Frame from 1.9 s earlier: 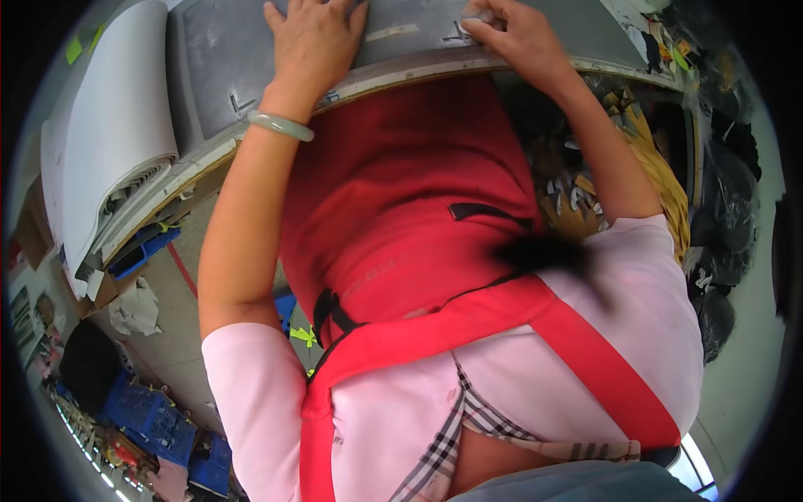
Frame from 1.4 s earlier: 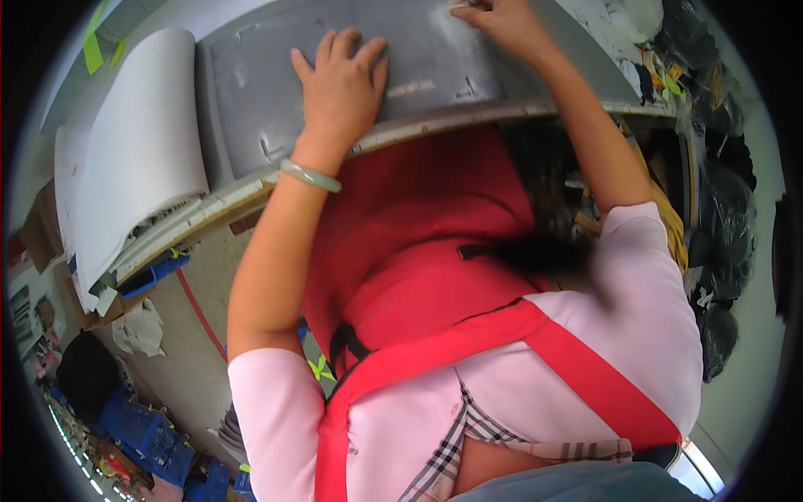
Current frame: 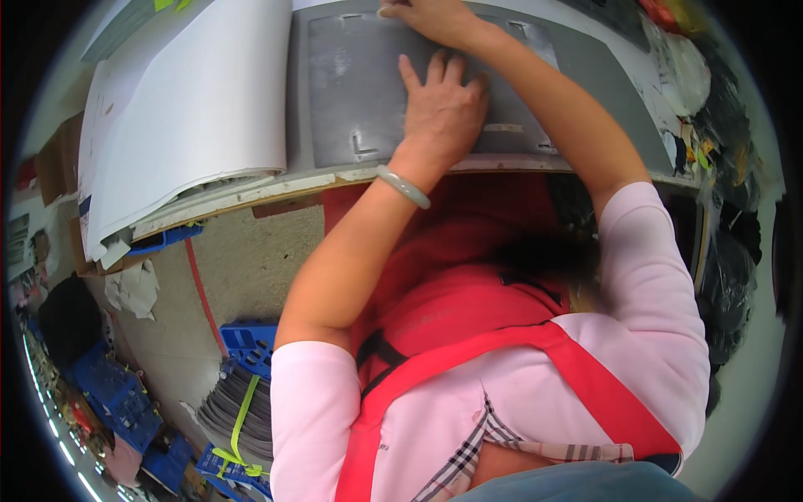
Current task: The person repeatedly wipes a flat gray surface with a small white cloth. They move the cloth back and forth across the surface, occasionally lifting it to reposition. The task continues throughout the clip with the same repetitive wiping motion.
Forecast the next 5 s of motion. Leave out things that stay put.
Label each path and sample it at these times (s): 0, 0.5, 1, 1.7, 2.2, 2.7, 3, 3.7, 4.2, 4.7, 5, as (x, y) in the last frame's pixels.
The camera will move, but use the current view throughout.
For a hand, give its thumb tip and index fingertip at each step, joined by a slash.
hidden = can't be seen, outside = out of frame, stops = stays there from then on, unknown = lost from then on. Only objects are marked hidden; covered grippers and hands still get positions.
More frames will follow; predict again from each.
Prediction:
gray slotted template: (429, 85) (429, 85) (429, 85) (429, 85) (429, 85) (429, 85) (429, 85) (449, 82) (476, 83) (479, 81) (438, 62)
small white chalk piece: (383, 13) hidden hidden (359, 34) (368, 119) (364, 135) (395, 85) (569, 55) hidden hidden hidden
gray sheet with white backing: (577, 82) (577, 82) (577, 82) (577, 82) (577, 82) (577, 82) (577, 82) (577, 82) (577, 82) (577, 82) (322, 134)
left hand: (480, 96)/(482, 74) (484, 92)/(483, 71) (485, 92)/(483, 71) (486, 89)/(483, 70) (491, 97)/(484, 66) (491, 94)/(481, 69) (484, 80)/(477, 55) (525, 159)/(547, 149) (454, 144)/(454, 123) (480, 135)/(483, 124) (515, 103)/(519, 97)
right hand: (381, 9)/(388, 5) (350, 6)/(356, 3) (350, 15)/(347, 8) (363, 32)/(365, 38) (380, 98)/(389, 79) (386, 113)/(392, 94) (408, 81)/(410, 74) (573, 60)/(575, 54) (628, 63)/(619, 51) (629, 76)/(616, 55) (620, 72)/(602, 55)

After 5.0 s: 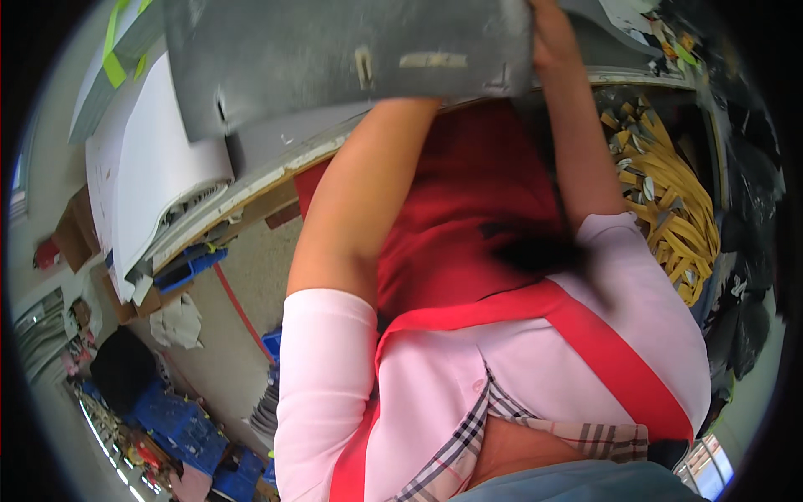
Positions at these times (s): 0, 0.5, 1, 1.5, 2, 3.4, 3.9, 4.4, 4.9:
gray slotted template: (351, 38) (407, 12) (408, 15) (357, 56) (352, 62) (361, 52) (375, 61) (368, 56) (368, 56)
small white chalk piece: hidden (546, 7) outside hidden hidden hidden hidden (464, 72) (444, 29)
gray sheet with white backing: (270, 136) (159, 159) (179, 150) (172, 140) stops
left hand: (445, 46)/(448, 39) (174, 31)/(175, 13) (125, 239)/(119, 260) (306, 135)/(294, 120) (302, 142)/(293, 129) (309, 134)/(301, 121) (393, 47)/(383, 49) (389, 44)/(385, 27) (388, 45)/(384, 29)
right hand: outside (544, 7)/(524, 2) outside outside outside outside outside (470, 67)/(476, 61) (481, 60)/(486, 55)

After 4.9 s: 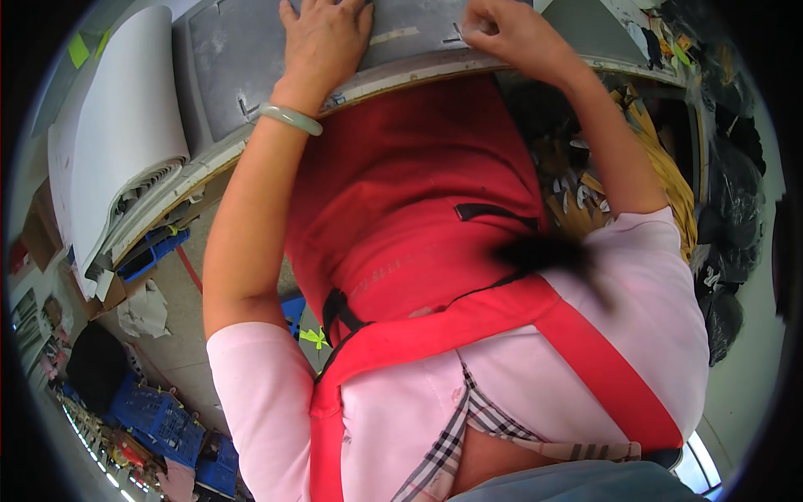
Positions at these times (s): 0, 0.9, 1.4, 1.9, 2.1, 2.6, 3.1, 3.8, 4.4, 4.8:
small white chalk piece: outside outside outside outside outside outside outside (259, 81) (259, 58) outside
left hand: (366, 9)/outside (372, 15)/outside (373, 14)/outside (377, 12)/outside (375, 11)/outside (381, 11)/outside (389, 5)/outside (393, 12)/outside (374, 12)/outside (372, 8)/outside
right hand: (469, 31)/(475, 26) outside outside outside outside outside outside (265, 62)/(272, 43) (259, 60)/(267, 49) outside

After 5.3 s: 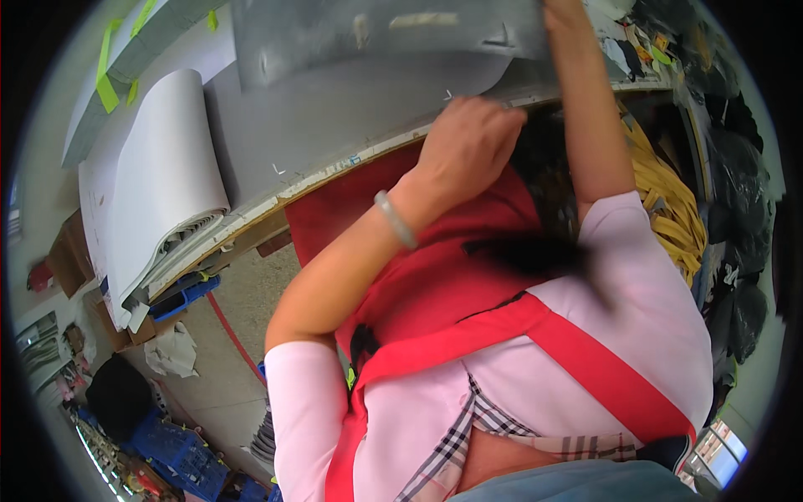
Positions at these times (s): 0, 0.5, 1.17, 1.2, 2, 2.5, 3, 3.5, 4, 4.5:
gray slotted template: (389, 19) outside (368, 35) (364, 41) (352, 76) (338, 76) (348, 88) (355, 102) (345, 108) (343, 88)
small white chalk piece: (535, 13) (638, 13) outside outside (438, 13) (421, 8) hidden hidden hidden hidden
gray sheet with white backing: (351, 113) (416, 14) (168, 177) (166, 175) (153, 195) (154, 203) (168, 171) stops
left hand: (511, 136)/(513, 105) outside (115, 289)/(114, 291) (116, 292)/(115, 293) (237, 175)/(222, 163) (113, 278)/(105, 281) (310, 161)/(294, 140) (308, 165)/(295, 151) (307, 165)/(294, 158) (304, 168)/(292, 162)
right hand: outside (638, 16)/outside outside outside (438, 7)/(443, 14) (417, 10)/(417, 11) (428, 4)/(437, 11) (430, 9)/(438, 15) (428, 13)/(436, 17) (423, 15)/(432, 17)

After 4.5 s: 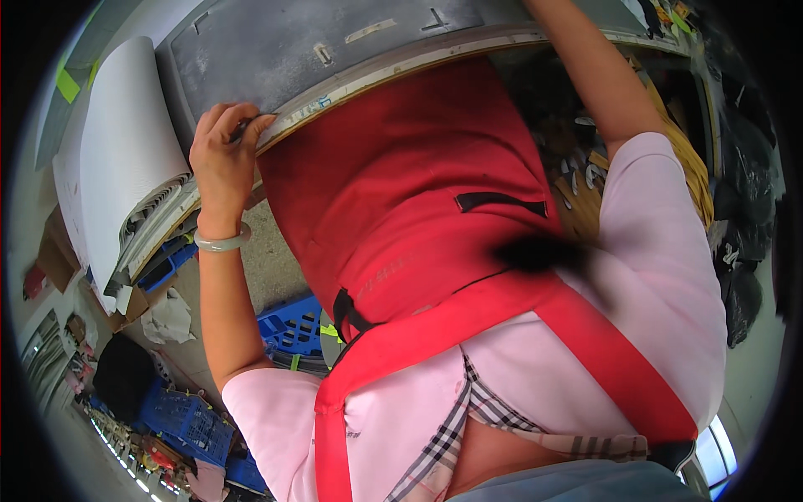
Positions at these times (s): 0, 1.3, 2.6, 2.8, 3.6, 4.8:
small white chalk piece: hidden (442, 20) outside outside outside (233, 37)
left hand: (267, 117)/(253, 112) (335, 6)/outside (339, 15)/outside (340, 15)/outside (343, 13)/outside (351, 7)/outside
right hand: outside (444, 20)/(448, 16) outside outside outside (225, 31)/(233, 34)

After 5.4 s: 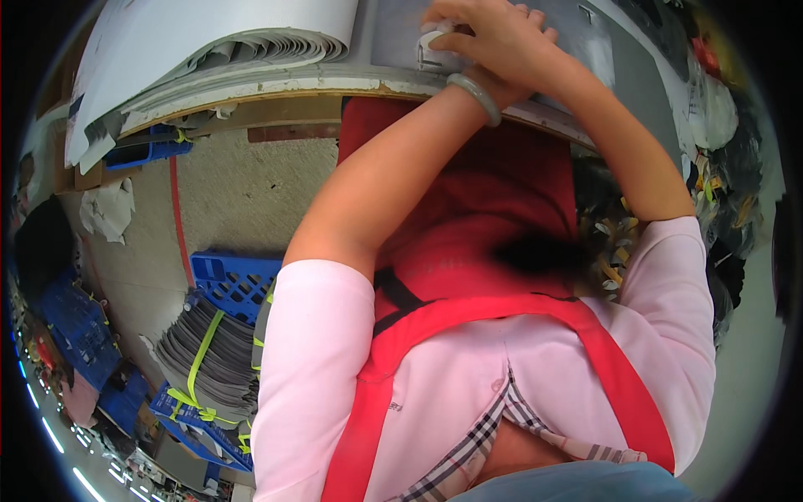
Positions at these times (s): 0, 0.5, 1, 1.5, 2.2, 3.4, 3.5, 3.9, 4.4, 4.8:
gray slotted template: (496, 23) (496, 23) (496, 23) (522, 29) (531, 31) (547, 39) (548, 42) (511, 35) (502, 47) (493, 48)
small white chalk piece: (432, 39) (440, 30) (609, 37) hidden hidden (640, 85) (642, 86) hidden hidden hidden
gray sheet with white backing: (634, 75) (634, 75) (634, 75) (634, 75) (634, 75) (212, 4) (214, 1) outside stops
left hand: (542, 51)/(543, 29) (540, 45)/(542, 20) (540, 45)/(537, 28) (504, 101)/(514, 82) (520, 84)/(534, 75) (94, 92)/(95, 98) (99, 95)/(100, 105) outside (421, 70)/(417, 45) (415, 70)/(415, 54)
right hand: (426, 60)/(430, 36) (452, 23)/(459, 8) (615, 39)/(614, 40) (615, 35)/(606, 25) (622, 37)/(612, 26) (643, 88)/(618, 71) (642, 84)/(618, 68) (608, 42)/(607, 49) (598, 42)/(600, 50) (596, 42)/(598, 50)

